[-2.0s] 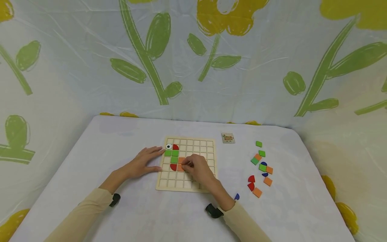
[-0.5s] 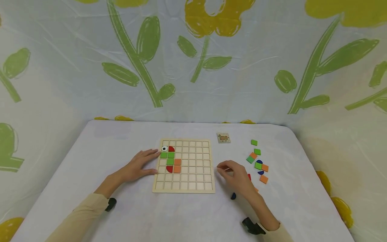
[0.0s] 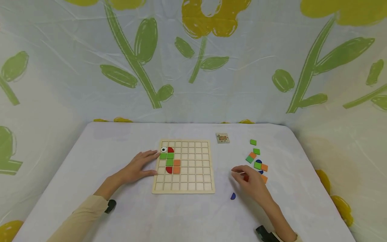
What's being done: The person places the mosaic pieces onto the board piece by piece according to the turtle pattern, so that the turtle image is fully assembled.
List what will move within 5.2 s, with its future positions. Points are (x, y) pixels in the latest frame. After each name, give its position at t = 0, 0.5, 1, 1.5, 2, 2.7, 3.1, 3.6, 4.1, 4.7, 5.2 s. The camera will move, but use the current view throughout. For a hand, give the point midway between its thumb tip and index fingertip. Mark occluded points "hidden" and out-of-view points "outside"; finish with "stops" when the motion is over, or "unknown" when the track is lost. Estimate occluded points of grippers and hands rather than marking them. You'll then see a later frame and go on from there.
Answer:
orange square tile: (253, 190) (253, 190) (253, 190) (253, 190) (245, 184) (230, 175) (223, 171) (211, 166) (197, 163) (186, 162) (183, 162)
right hand: (233, 174) (247, 182) (253, 191) (254, 192) (247, 185) (232, 175) (224, 171) (213, 167) (199, 163) (187, 161) (183, 162)

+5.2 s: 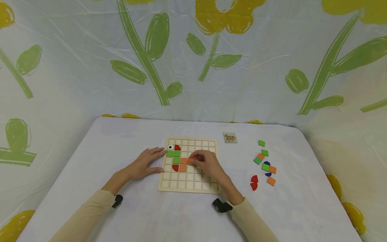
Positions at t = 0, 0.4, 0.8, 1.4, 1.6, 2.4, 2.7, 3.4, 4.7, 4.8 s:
teal green square tile: (258, 161) (258, 161) (258, 161) (258, 161) (258, 161) hidden hidden (257, 160) (246, 159) (243, 158)
right hand: (190, 161) (191, 161) (192, 161) (204, 161) (210, 160) (237, 159) (253, 159) (262, 163) (250, 158) (247, 158)

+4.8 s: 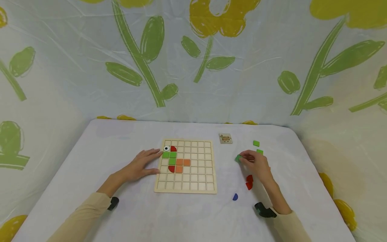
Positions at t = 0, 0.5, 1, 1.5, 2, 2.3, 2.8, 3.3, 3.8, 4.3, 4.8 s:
teal green square tile: (238, 158) (223, 157) (207, 159) (194, 162) (186, 167) stops
right hand: (242, 158) (227, 156) (209, 158) (195, 161) (187, 167) (187, 168) (187, 168) (202, 164) (223, 160) (242, 161) (259, 165)

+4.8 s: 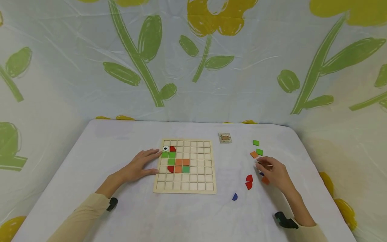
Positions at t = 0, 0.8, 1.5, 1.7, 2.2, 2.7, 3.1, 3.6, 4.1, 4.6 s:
light green square tile: hidden (259, 167) (249, 164) (245, 162) (228, 157) (210, 157) (198, 160) (193, 162) stops
right hand: (259, 164) (260, 169) (253, 164) (248, 161) (230, 156) (213, 155) (199, 158) (193, 161) (194, 161) (210, 157)

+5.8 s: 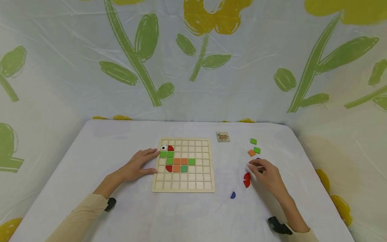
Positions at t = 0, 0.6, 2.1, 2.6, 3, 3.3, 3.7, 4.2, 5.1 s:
orange square tile: hidden (263, 178) (233, 165) (218, 164) (206, 164) (195, 166) (191, 168) stops
right hand: (251, 166) (263, 176) (235, 166) (220, 164) (207, 164) (197, 165) (191, 167) (191, 168) (197, 166)

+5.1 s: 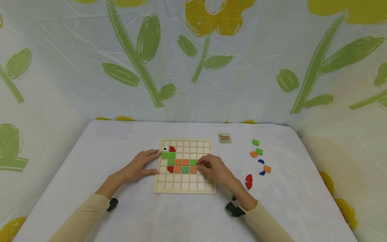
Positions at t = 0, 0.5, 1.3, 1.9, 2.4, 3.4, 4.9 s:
orange square tile: (253, 155) (253, 155) (253, 155) (253, 155) (253, 155) (253, 155) (246, 160)
right hand: (198, 168) (217, 160) (249, 150) (262, 150) (261, 153) (260, 151) (249, 160)

